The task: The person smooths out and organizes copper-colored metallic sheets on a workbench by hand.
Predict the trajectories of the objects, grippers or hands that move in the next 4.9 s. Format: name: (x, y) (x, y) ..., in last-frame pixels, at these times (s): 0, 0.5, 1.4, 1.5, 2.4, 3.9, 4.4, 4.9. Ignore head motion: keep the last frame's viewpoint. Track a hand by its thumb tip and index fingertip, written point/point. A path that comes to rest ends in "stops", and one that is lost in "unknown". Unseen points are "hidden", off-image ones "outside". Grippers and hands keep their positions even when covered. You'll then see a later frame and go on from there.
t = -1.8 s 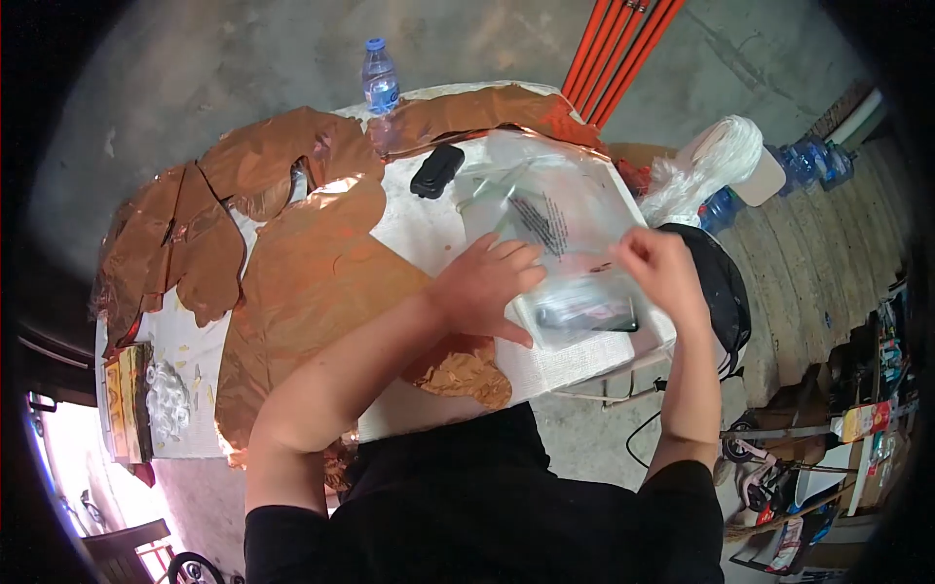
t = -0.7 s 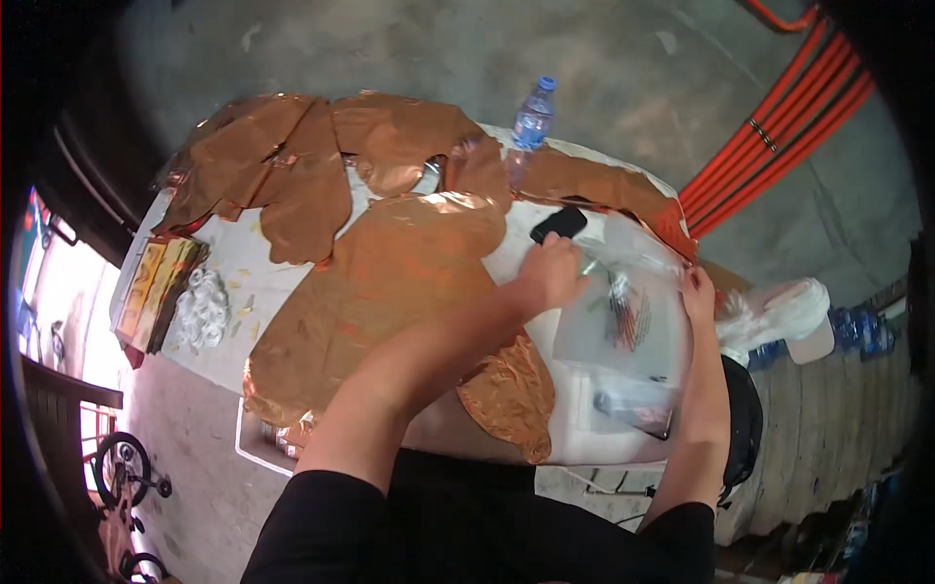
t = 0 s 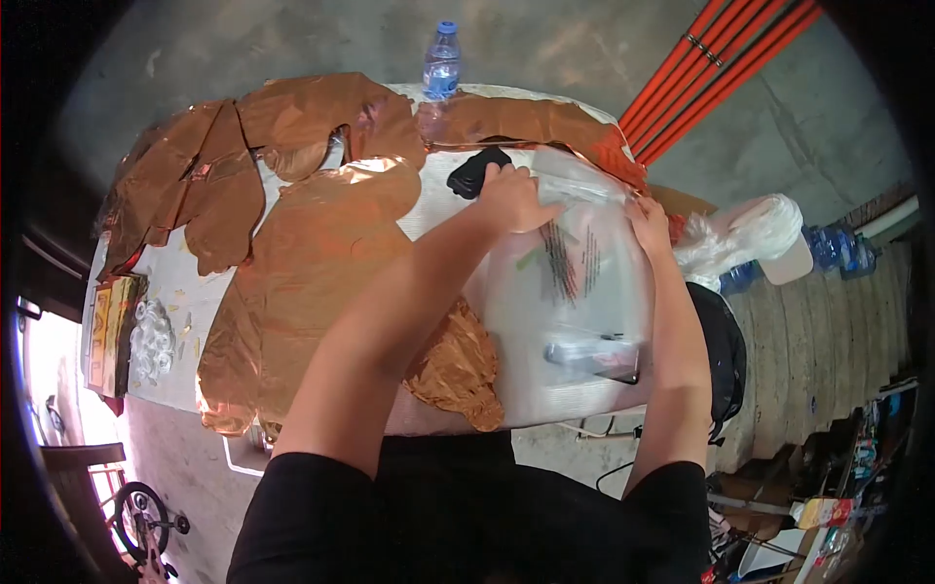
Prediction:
clear plastic bag with printed text: (570, 277) (570, 298) (573, 279) (574, 278) (577, 285) (594, 291) (590, 287) (581, 283)
large copper foil balloon sheet: (321, 277) (321, 277) (321, 277) (321, 277) (321, 277) (321, 277) (321, 277) (341, 296)
left hand: (561, 212)/(529, 190) (562, 224)/(536, 206) (548, 372)/(585, 326) (546, 373)/(584, 327) (521, 269)/(515, 223) (561, 279)/(541, 232) (538, 261)/(534, 220) (329, 336)/(324, 293)
right hand: (628, 205)/(629, 207) (625, 207)/(630, 221) (619, 217)/(617, 215) (617, 215)/(619, 213) (625, 245)/(622, 222) (639, 232)/(647, 211) (650, 231)/(655, 211) (587, 234)/(593, 190)

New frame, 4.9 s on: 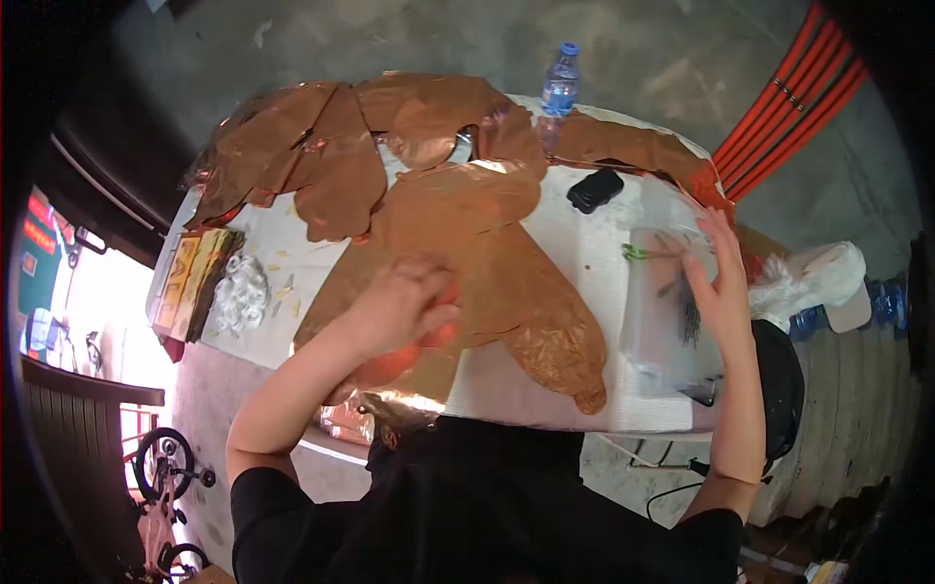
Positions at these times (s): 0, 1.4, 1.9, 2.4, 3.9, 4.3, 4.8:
left hand: (450, 317)/(450, 276) (447, 156)/(441, 109) (467, 137)/(472, 105) (409, 165)/(418, 121) (314, 202)/(301, 177) (230, 207)/(223, 198) (237, 206)/(220, 191)

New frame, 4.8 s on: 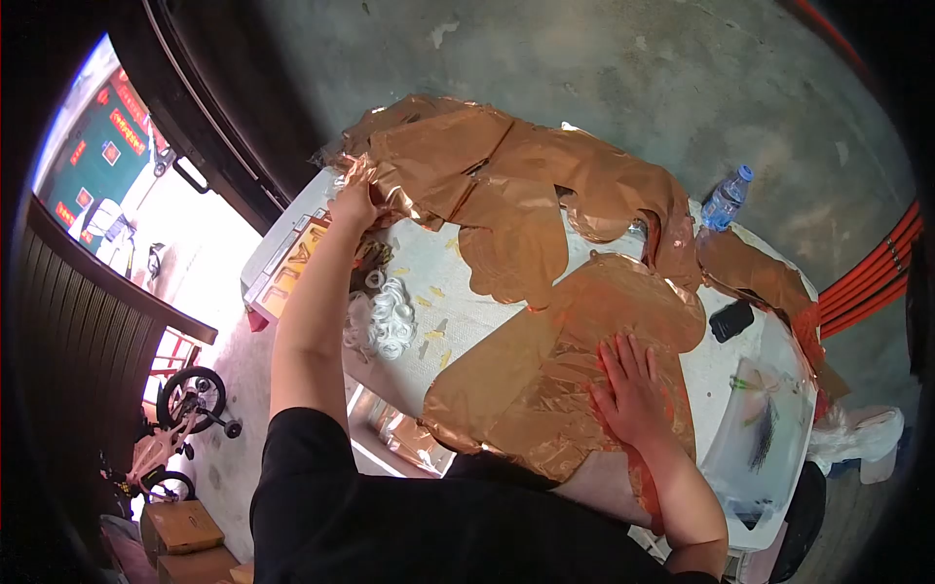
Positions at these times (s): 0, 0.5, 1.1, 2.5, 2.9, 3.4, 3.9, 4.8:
left hand: (383, 210)/(366, 186) (355, 164)/(347, 153) (552, 246)/(560, 197) (379, 213)/(363, 202) (355, 189)/(347, 185) (392, 147)/(392, 130) (552, 254)/(532, 229) (438, 220)/(434, 201)

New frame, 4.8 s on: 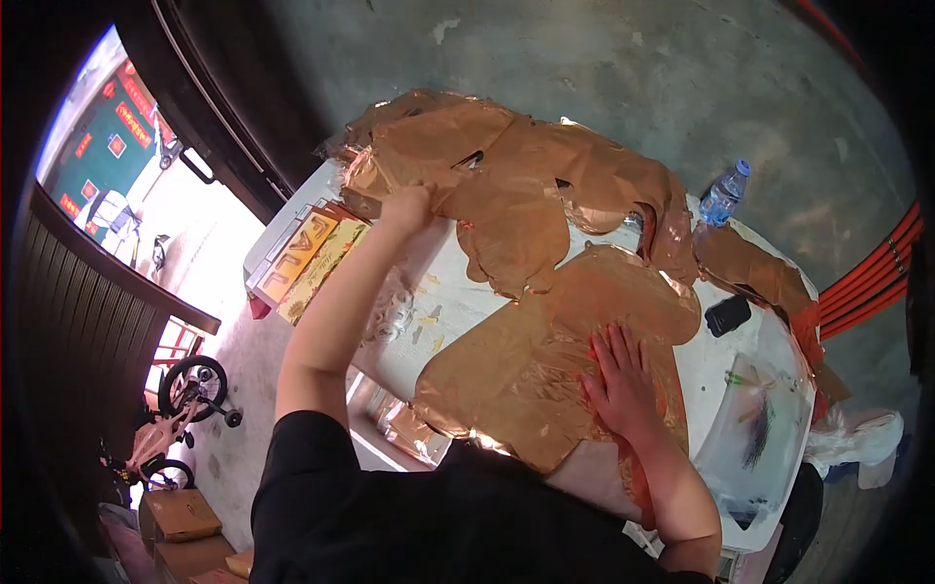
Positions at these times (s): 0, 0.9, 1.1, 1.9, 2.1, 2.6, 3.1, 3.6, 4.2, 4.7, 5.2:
creased copper foil balloon sheet: (467, 169) (471, 169) (470, 167) (472, 161) (472, 163) (473, 163) (479, 165) (481, 163) (488, 166) (481, 147) (442, 148)
left hand: (436, 211)/(432, 192) (430, 214)/(428, 218) (419, 189)/(427, 192) (419, 174)/(413, 181) (423, 175)/(406, 178) (403, 163)/(406, 169) (428, 182)/(422, 187) (443, 168)/(420, 166) (455, 153)/(460, 162) (451, 118)/(442, 147) (400, 143)/(404, 153)

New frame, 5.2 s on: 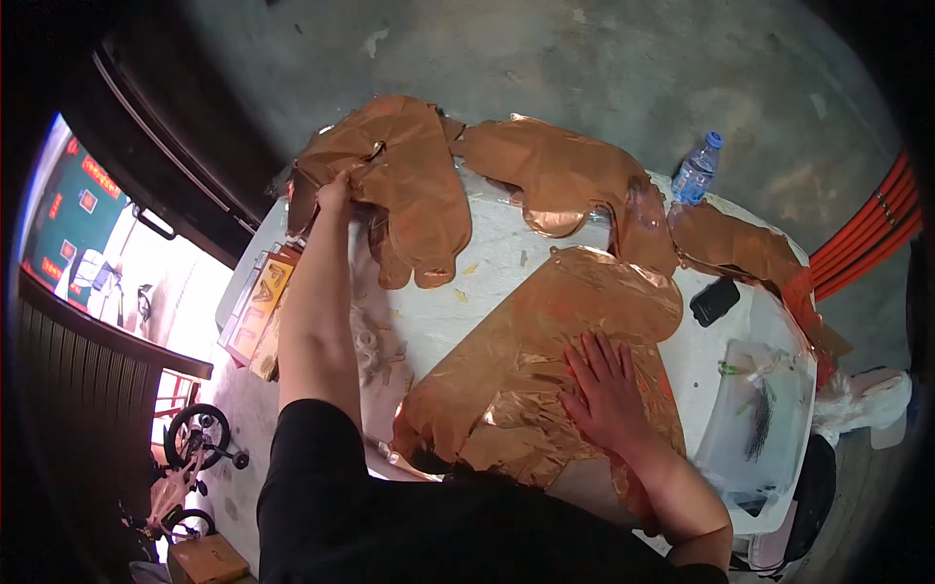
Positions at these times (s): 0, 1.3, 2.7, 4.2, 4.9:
creased copper foil balloon sheet: (390, 168) (401, 174) stops
left hand: (347, 169)/(352, 179) (367, 212)/(354, 225) (515, 371)/(530, 317) (525, 364)/(535, 333) (535, 351)/(549, 303)

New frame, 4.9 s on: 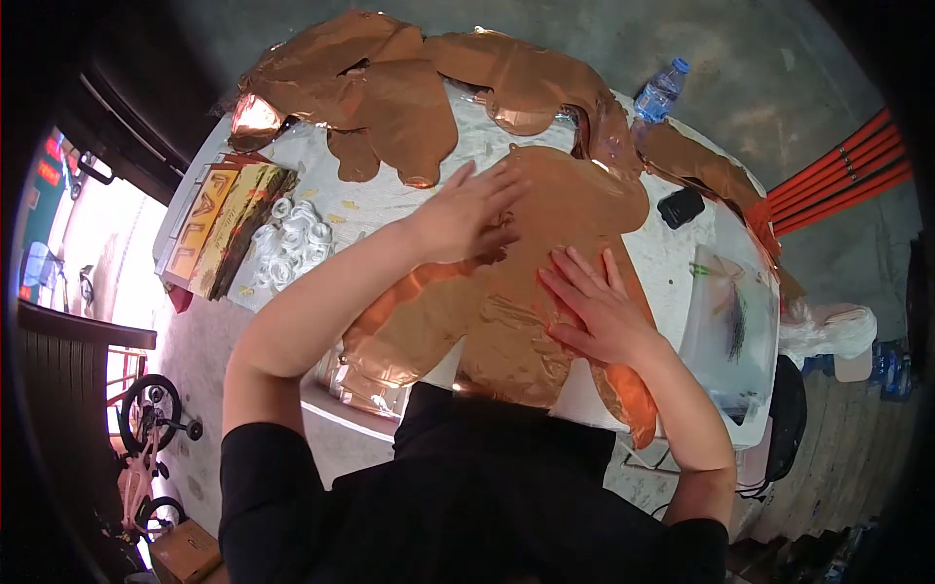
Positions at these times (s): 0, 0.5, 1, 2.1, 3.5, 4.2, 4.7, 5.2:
large copper foil balloon sheet: (523, 277) (516, 275) (519, 274) (540, 269) stops
left hand: (510, 235)/(524, 184) (470, 268)/(488, 218) (512, 248)/(520, 221) (514, 253)/(526, 214) stops
right hand: (555, 331)/(547, 271) (551, 326)/(542, 268) (547, 325)/(540, 267) (656, 161)/(666, 164) (646, 149)/(651, 150) (657, 144)/(660, 140) (646, 143)/(652, 132) (652, 138)/(652, 132)

